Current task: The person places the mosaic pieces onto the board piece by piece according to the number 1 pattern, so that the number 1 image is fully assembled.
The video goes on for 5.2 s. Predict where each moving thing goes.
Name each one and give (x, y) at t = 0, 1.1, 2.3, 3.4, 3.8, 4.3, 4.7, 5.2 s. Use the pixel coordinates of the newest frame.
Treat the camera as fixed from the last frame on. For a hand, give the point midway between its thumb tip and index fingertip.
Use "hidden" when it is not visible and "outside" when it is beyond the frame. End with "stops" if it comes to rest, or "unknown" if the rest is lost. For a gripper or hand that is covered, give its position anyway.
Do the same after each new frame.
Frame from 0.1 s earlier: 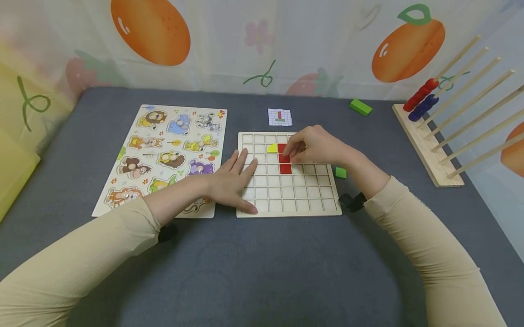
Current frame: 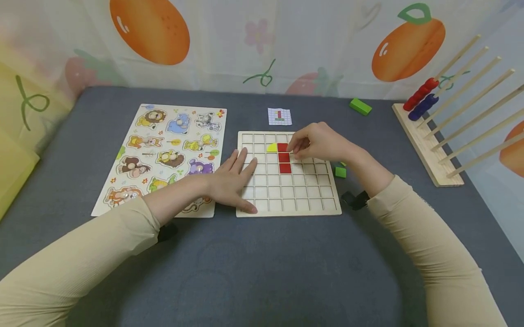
green square mosaic tile: (343, 164) (343, 164) (344, 160) (343, 153) (332, 152) (317, 155) (307, 158) (290, 162)
right hand: (287, 157) (335, 149) (336, 162) (336, 151) (325, 149) (309, 153) (300, 156) (285, 161)

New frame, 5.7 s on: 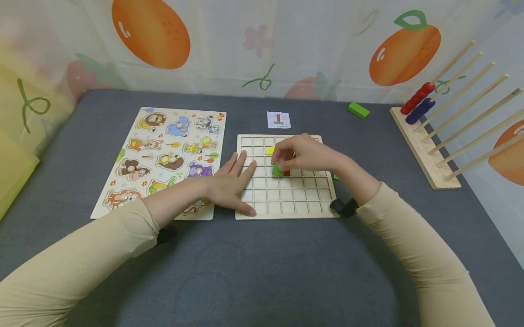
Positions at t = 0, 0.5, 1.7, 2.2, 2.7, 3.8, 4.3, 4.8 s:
green square mosaic tile: (278, 171) (273, 180) stops
right hand: (272, 169) (266, 177) (267, 180) (267, 176) (288, 157) (331, 161) (332, 171) (332, 175)

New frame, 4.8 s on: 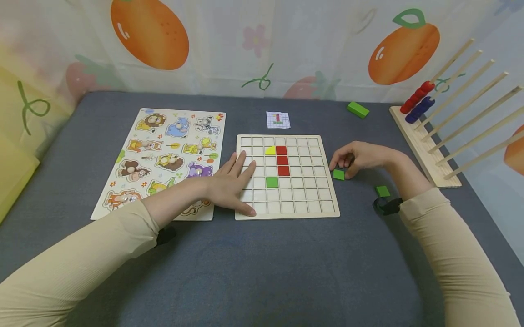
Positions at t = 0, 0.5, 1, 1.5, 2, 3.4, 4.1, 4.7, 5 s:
green square mosaic tile: (338, 174) (337, 174) (339, 173) (333, 165) (316, 161) (286, 180) stops
right hand: (332, 174) (332, 173) (334, 173) (325, 164) (309, 162) (279, 178) stops

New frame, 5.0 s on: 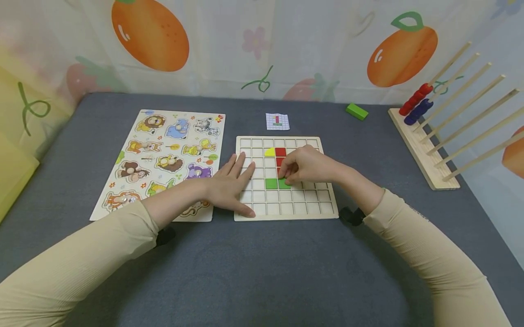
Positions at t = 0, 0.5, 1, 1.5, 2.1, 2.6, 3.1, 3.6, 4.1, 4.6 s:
green square mosaic tile: (381, 193) (381, 193) (381, 193) (381, 193) (381, 193) (381, 194) (375, 185) (370, 179) (351, 170) (317, 172)
right hand: (278, 182) (290, 172) (328, 156) (362, 166) (373, 188) (372, 192) (371, 186) (366, 178) (342, 170) (309, 172)

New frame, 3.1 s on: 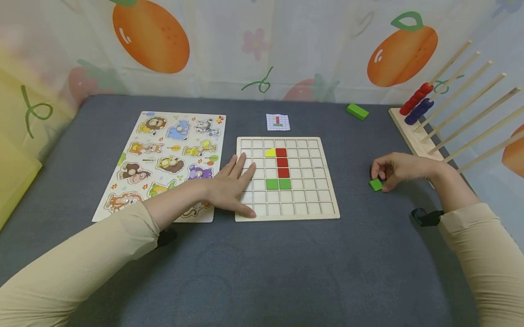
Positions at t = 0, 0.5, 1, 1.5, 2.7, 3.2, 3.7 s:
green square mosaic tile: (376, 184) (371, 178) (351, 170) (317, 172) (298, 182) stops
right hand: (372, 186) (367, 178) (342, 170) (310, 172) (291, 180) stops

